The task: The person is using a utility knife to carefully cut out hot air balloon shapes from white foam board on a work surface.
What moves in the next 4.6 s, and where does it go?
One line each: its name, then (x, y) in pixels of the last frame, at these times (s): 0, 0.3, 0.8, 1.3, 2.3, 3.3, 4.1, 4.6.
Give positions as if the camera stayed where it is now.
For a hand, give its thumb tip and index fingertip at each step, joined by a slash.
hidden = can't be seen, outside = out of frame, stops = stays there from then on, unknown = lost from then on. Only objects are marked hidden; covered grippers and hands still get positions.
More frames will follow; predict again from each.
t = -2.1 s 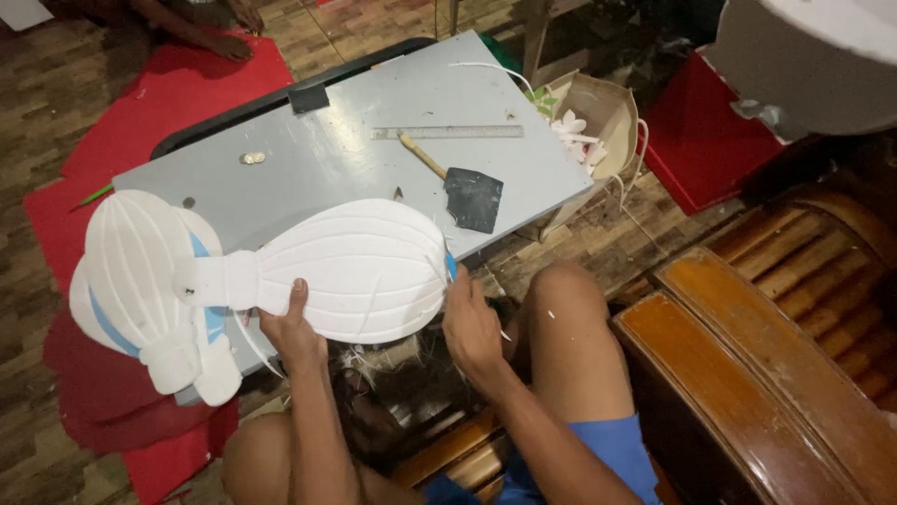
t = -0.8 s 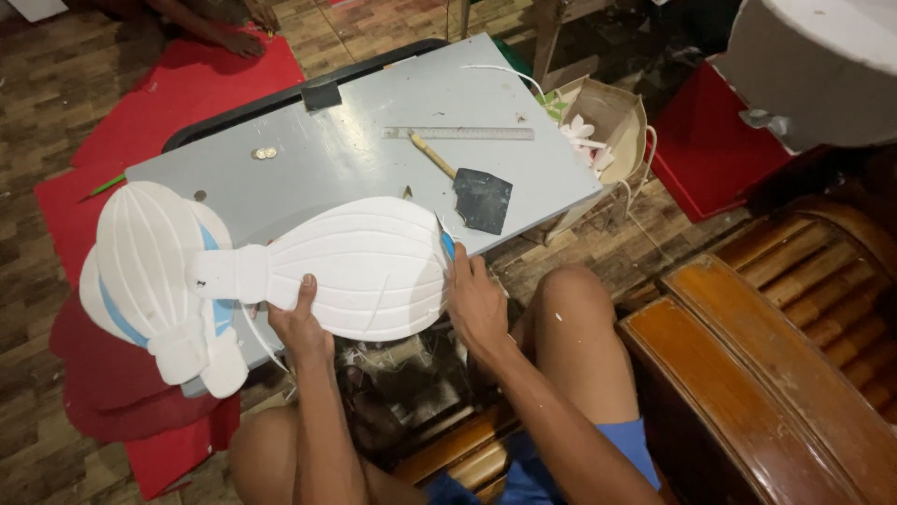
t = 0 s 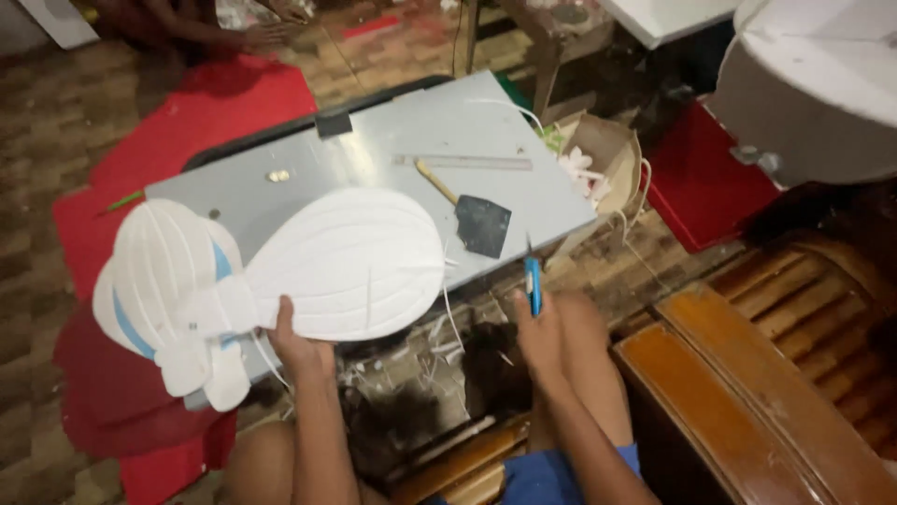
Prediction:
white foam hot air balloon cutout: (336, 269) (360, 219) (398, 229) (387, 294) (390, 318) stops
blue utility knife: (533, 281) (478, 228) (483, 162) (450, 218) (347, 270) (357, 258) (361, 249) (390, 232)
left hand: (282, 295)/(269, 293) (330, 283)/(348, 268) (442, 348)/(452, 357) (337, 263)/(329, 257) (348, 287)/(340, 280) stops
right hand: (517, 291)/(521, 305) (468, 233)/(468, 222) (467, 188)/(465, 173) (441, 236)/(449, 217) (369, 278)/(353, 261) (376, 267)/(368, 251) (378, 259)/(375, 244) (404, 238)/(405, 229)

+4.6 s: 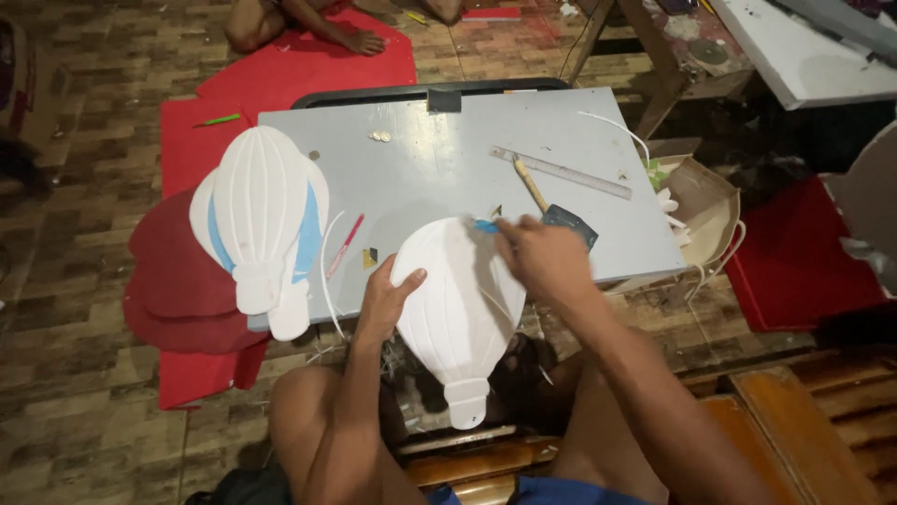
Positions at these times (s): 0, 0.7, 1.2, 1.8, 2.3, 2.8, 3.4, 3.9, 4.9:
white foam hot air balloon cutout: (460, 309) (466, 289) (482, 232) (447, 240) (423, 220) (402, 211) (395, 212) stops
blue utility knife: (486, 227) (598, 242) (663, 209) (682, 200) (568, 230) (555, 239) (575, 259) (574, 263) (573, 254)
left hand: (430, 269)/(423, 259) (383, 223)/(399, 210) (440, 268)/(430, 248) (410, 271)/(399, 254) (389, 254)/(380, 240) (379, 259)/(367, 243) (414, 273)/(391, 255) stops
right hand: (500, 237)/(500, 229) (530, 256)/(529, 251) (553, 214)/(566, 198) (567, 206)/(572, 189) (520, 260)/(531, 226) (513, 265)/(518, 250) (501, 294)/(509, 266) (496, 296)/(500, 268) (496, 287)/(501, 262)

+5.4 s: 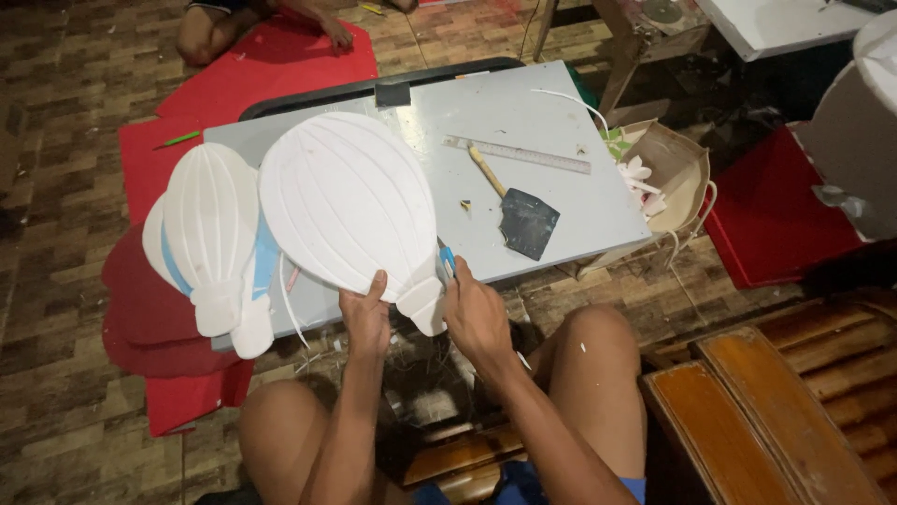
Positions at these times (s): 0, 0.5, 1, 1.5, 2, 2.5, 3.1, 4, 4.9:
white foam hot air balloon cutout: (352, 213) (351, 212) (360, 213) (368, 211) (385, 204) (415, 213) (451, 295) (441, 258) (464, 270)
blue utility knife: (448, 261) (447, 268) (474, 228) (392, 210) (392, 210) (392, 210) (392, 210) hidden hidden
small yellowish sandpaper piece: (465, 205) (465, 205) (465, 205) (465, 205) (463, 192) (502, 163) (520, 169) (528, 258) (559, 221)
left hand: (381, 274)/(352, 257) (380, 274)/(353, 257) (374, 269)/(349, 255) (344, 259)/(317, 246) (352, 251)/(341, 243) (361, 254)/(356, 241) (387, 293)/(394, 271) (385, 217)/(362, 198) (428, 209)/(413, 197)
right hand: (456, 281)/(461, 258) (455, 295)/(458, 269) (475, 260)/(488, 224) (471, 211)/(470, 189) (471, 196)/(474, 194) (509, 149)/(525, 135) (526, 168)/(537, 143) (528, 261)/(529, 254) (551, 226)/(545, 213)

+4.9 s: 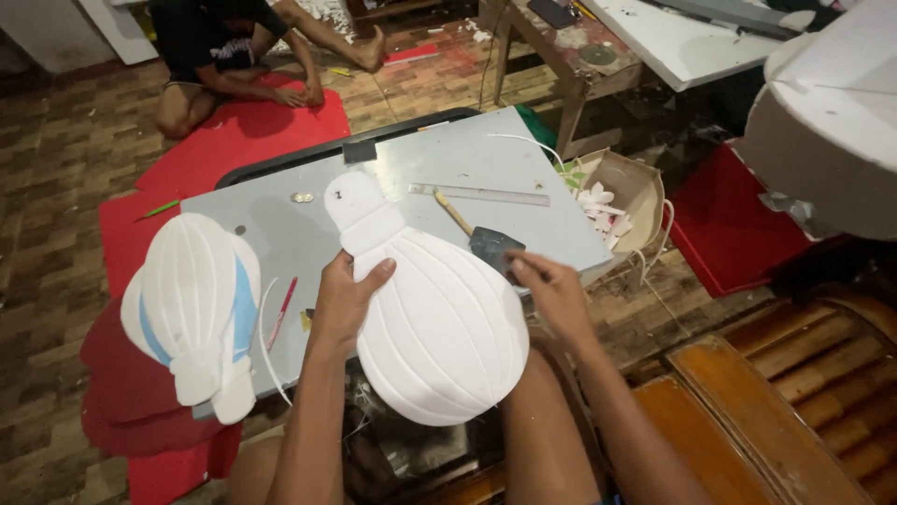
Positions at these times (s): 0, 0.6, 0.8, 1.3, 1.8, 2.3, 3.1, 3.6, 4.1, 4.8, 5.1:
white foam hot air balloon cutout: (435, 314) (437, 320) (440, 319) (437, 320) (431, 307) (426, 304) (427, 309) (418, 316) stops
small yellowish sandpaper piece: (510, 261) hidden hidden hidden (504, 259) (471, 262) (432, 247) (512, 335) (498, 329) (468, 284) (474, 290)
left hand: (392, 261)/(380, 250) (400, 266)/(385, 256) (403, 265)/(387, 253) (393, 270)/(379, 258) (394, 255)/(384, 242) (388, 256)/(377, 243) (386, 263)/(376, 247) (370, 270)/(362, 254) (362, 278)/(352, 263) stops
right hand: (513, 264)/(507, 251) (504, 292)/(501, 266) (484, 279)/(478, 250) (506, 294)/(499, 268) (501, 260)/(501, 253) (466, 266)/(474, 263) (429, 251)/(434, 243) (506, 342)/(515, 334) (494, 337)/(499, 326) (464, 286)/(472, 282) (474, 293)/(479, 288)

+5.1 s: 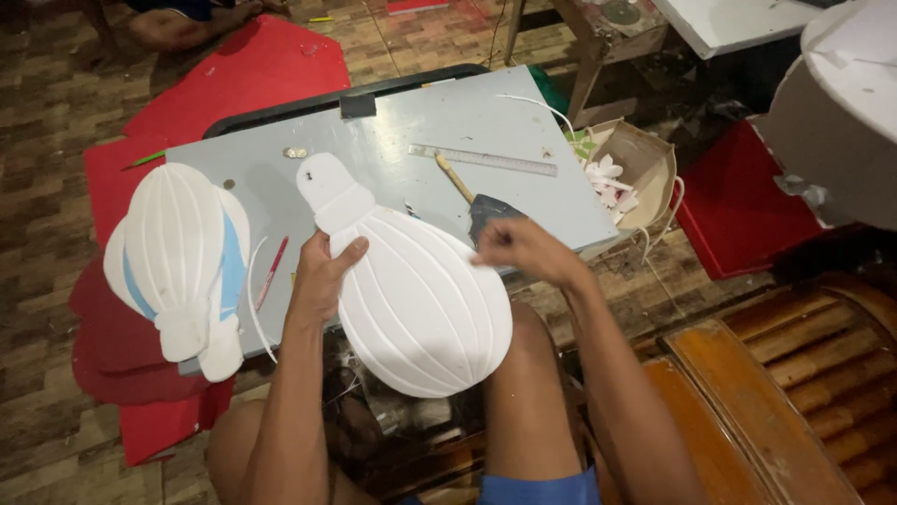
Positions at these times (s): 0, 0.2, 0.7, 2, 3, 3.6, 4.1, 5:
white foam hot air balloon cutout: (415, 290) (407, 285) (407, 279) (407, 273) (401, 279) (408, 294) (406, 286) (398, 288)
small yellowish sandpaper piece: (476, 260) (521, 304) (534, 242) (518, 202) (518, 271) (510, 312) (491, 242) (517, 321)
left hand: (364, 242)/(355, 228) (354, 239)/(343, 225) (346, 240)/(331, 228) (346, 233)/(334, 230) (340, 240)/(330, 232) (347, 249)/(335, 241) (345, 245)/(332, 236) (332, 260)/(319, 255)
right hand: (475, 263)/(481, 258) (519, 304)/(522, 294) (535, 247)/(536, 234) (524, 204)/(515, 197) (514, 263)/(520, 264) (509, 313)/(520, 310) (494, 234)/(503, 234) (515, 323)/(524, 317)

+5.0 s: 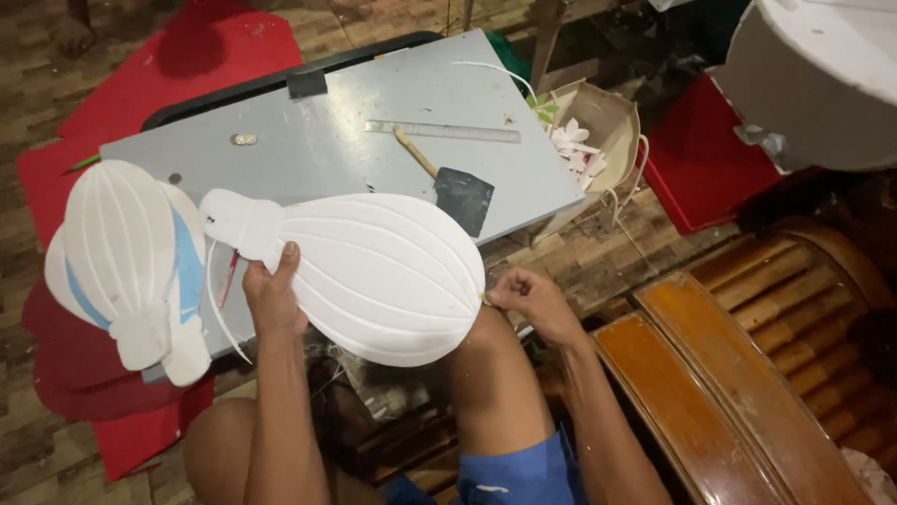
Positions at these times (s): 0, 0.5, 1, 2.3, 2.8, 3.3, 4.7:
small yellowish sandpaper piece: (486, 297) (489, 301) (502, 302) (382, 170) (446, 195) (481, 261) (510, 220)
left hand: (291, 251)/(278, 246) (295, 254)/(285, 257) (294, 257)/(282, 253) (292, 242)/(272, 231) (287, 244)/(271, 242) (282, 264)/(257, 284) (282, 254)/(270, 250)
right hand: (484, 299)/(493, 293) (490, 297)/(498, 293) (500, 295)/(506, 291) (385, 176)/(374, 169) (444, 201)/(436, 185) (481, 267)/(478, 254) (495, 229)/(495, 224)

